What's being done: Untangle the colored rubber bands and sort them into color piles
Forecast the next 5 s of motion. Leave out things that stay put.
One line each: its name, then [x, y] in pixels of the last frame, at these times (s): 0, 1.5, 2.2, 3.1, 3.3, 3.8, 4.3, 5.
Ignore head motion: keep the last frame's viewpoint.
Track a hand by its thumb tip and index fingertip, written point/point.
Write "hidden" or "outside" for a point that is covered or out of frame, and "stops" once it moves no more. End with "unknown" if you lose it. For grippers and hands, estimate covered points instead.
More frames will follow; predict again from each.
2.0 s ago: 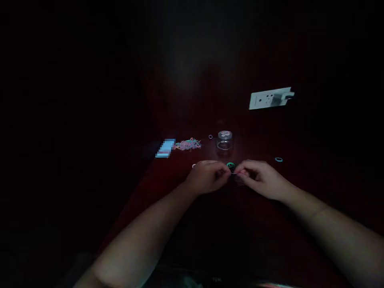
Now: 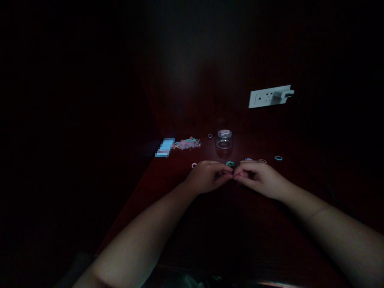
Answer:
purple rubber band: [233, 176] [233, 174] [232, 172] [233, 174] [233, 174] [232, 176] [233, 176] [241, 172]
right hand: [235, 177]/[236, 180] [234, 176]/[237, 180] [235, 175]/[235, 175] [235, 175]/[234, 177] [235, 175]/[234, 175] [236, 176]/[236, 179] [236, 177]/[238, 181] [245, 171]/[247, 174]

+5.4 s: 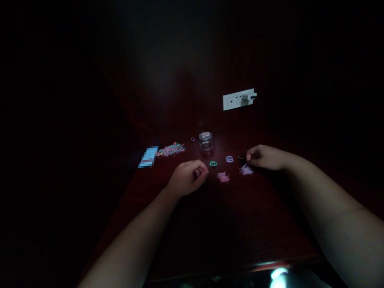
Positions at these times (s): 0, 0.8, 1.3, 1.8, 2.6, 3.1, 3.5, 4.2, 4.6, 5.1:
purple rubber band: hidden hidden hidden hidden hidden hidden [160, 154] [220, 165] [214, 170] [216, 175]
left hand: [206, 172]/[206, 174] [201, 169]/[202, 170] [165, 159]/[167, 156] [167, 162]/[169, 158] [170, 159]/[169, 152] [166, 156]/[167, 149] [160, 156]/[166, 153] [211, 180]/[221, 166] [215, 175]/[215, 171] [212, 176]/[213, 175]
right hand: [248, 164]/[250, 166] [251, 151]/[254, 154] [248, 138]/[254, 148] [241, 143]/[248, 154] [236, 147]/[246, 156] [235, 147]/[245, 156] [234, 148]/[244, 157] [220, 164]/[220, 167] [217, 171]/[217, 174] [218, 173]/[218, 175]

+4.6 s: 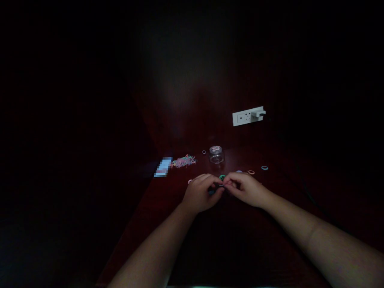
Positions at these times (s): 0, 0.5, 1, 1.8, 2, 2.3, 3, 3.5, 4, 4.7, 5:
right hand: [225, 186]/[225, 188] [225, 188]/[225, 190] [225, 186]/[227, 190] [226, 186]/[229, 190] [227, 188]/[230, 190] [227, 189]/[230, 191] [228, 190]/[231, 191] [226, 189]/[225, 188] [226, 193]/[230, 195] [228, 190]/[231, 192] [230, 188]/[232, 190]

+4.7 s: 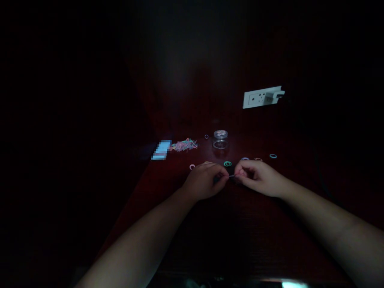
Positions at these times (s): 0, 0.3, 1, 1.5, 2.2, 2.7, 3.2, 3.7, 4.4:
purple rubber band: [232, 176] [233, 175] [262, 168] [264, 172] hidden hidden hidden hidden hidden
left hand: [227, 179]/[226, 178] [225, 177]/[225, 178] [220, 175]/[220, 177] [220, 175]/[220, 176] [219, 175]/[219, 176] [218, 175]/[219, 176] [181, 158]/[181, 153] [183, 158]/[182, 153] [182, 155]/[181, 150]
right hand: [236, 178]/[239, 180] [238, 176]/[240, 177] [268, 169]/[267, 169] [269, 171]/[268, 172] [269, 174]/[269, 174] [269, 174]/[269, 173] [255, 167]/[260, 170] [247, 209]/[251, 215] [246, 207]/[253, 211]

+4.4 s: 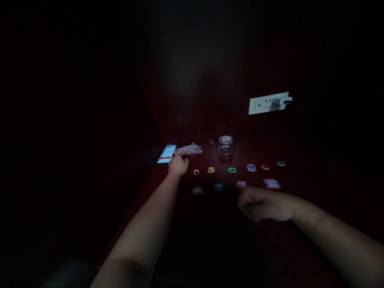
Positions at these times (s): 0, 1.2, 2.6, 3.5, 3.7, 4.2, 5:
pinkish purple rubber band: hidden [185, 155] [194, 156] [237, 178] stops
left hand: [187, 159]/[186, 155] [187, 157]/[185, 155] [195, 155]/[193, 155] [237, 181]/[234, 178] stops
right hand: [250, 216]/[257, 222] [249, 216]/[257, 221] [242, 192]/[254, 193] [238, 181]/[239, 181] [239, 180]/[239, 178] [239, 180]/[238, 178] [237, 179]/[239, 182]

